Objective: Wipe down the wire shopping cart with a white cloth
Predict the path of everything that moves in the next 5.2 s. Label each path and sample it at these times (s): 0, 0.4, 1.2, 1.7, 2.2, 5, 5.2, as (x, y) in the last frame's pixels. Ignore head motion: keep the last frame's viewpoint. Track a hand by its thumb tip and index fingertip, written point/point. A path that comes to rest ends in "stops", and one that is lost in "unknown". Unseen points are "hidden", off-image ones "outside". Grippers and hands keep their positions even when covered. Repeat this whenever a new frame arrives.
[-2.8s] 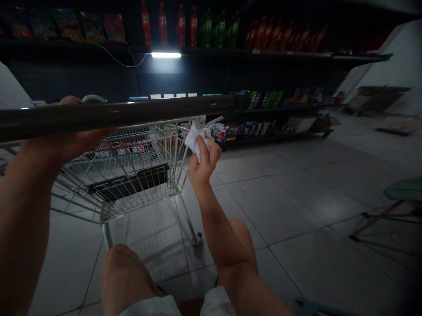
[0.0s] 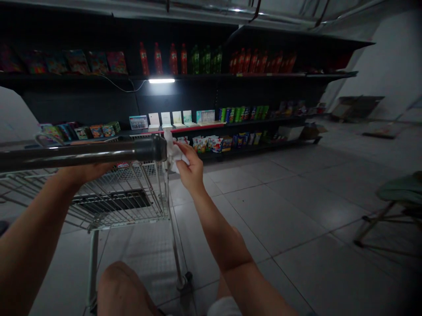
wire shopping cart: (119, 184) (135, 174) (152, 172) (159, 173) (156, 173) (142, 179) (142, 181)
white cloth: (173, 153) (155, 180) (153, 185) (166, 223) hidden hidden hidden
left hand: (114, 160)/(114, 153) (114, 167)/(123, 145) (134, 155)/(137, 150) (122, 155)/(127, 150) (124, 158)/(129, 151) (145, 165)/(137, 168) (144, 165)/(137, 168)
right hand: (179, 157)/(172, 142) (162, 190)/(152, 180) (158, 196)/(149, 187) (168, 228)/(165, 217) unknown

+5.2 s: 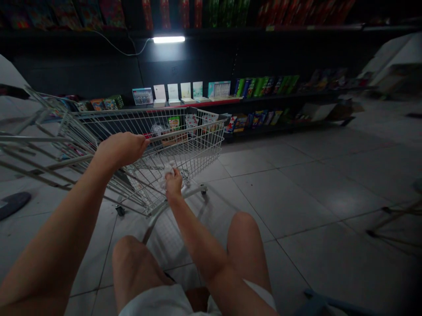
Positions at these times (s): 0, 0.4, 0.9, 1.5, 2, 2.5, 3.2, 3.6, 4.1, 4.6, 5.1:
wire shopping cart: (146, 161) (146, 161) (147, 161) (142, 163) (139, 163) (141, 162) (141, 163) (140, 163) (135, 165) (133, 166) (130, 162)
white cloth: hidden (164, 155) (152, 161) (153, 142) (156, 137) (172, 134) (183, 188) (179, 175) (173, 154) (187, 196) (178, 137)
left hand: (149, 141)/(141, 145) (148, 144)/(139, 149) (144, 144)/(138, 150) (135, 148)/(125, 152) (127, 149)/(115, 153) (139, 145)/(131, 148) (166, 144)/(157, 149) (165, 144)/(156, 148) (150, 147)/(142, 154) (152, 145)/(144, 151) (170, 143)/(163, 147)

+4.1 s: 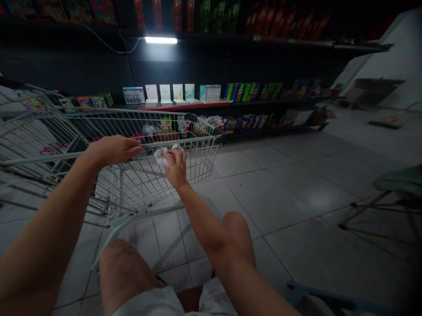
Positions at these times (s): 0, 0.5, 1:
white cloth: (165, 156) (179, 197) (170, 139)
left hand: (142, 149)/(133, 155) (143, 147)/(134, 153) (162, 145)/(155, 149)
right hand: (166, 160)/(161, 155) (177, 188)/(177, 187) (180, 145)/(173, 137)

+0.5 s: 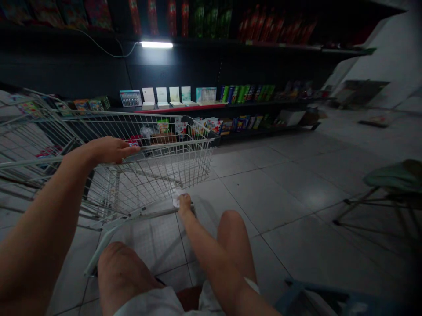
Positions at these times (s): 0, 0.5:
white cloth: (177, 198) (167, 141)
left hand: (141, 148)/(133, 155) (159, 147)/(152, 150)
right hand: (175, 189)/(175, 188) (177, 147)/(170, 139)

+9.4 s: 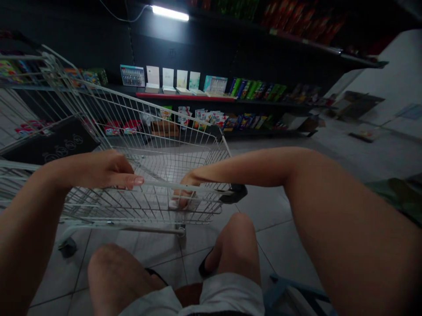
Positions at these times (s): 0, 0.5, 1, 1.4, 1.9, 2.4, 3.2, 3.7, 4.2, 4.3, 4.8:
wire shopping cart: (122, 162) (125, 158) (122, 162) (126, 164) (134, 165) (141, 166) (146, 167) (144, 165) (140, 170) (140, 169) (132, 167)
white cloth: hidden (187, 203) (194, 194) (199, 191) (175, 237) (160, 240) (198, 184) (184, 178) (199, 160) (194, 172) (190, 159)
left hand: (146, 182)/(117, 192) (201, 194)/(184, 167) (189, 205)/(177, 166) (177, 184)/(175, 160) unknown

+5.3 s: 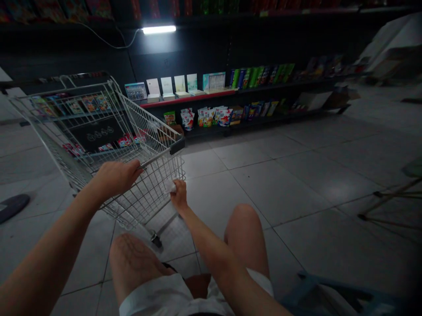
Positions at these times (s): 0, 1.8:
white cloth: (174, 188) (189, 179)
right hand: (172, 188)/(171, 181) (184, 180)/(185, 178)

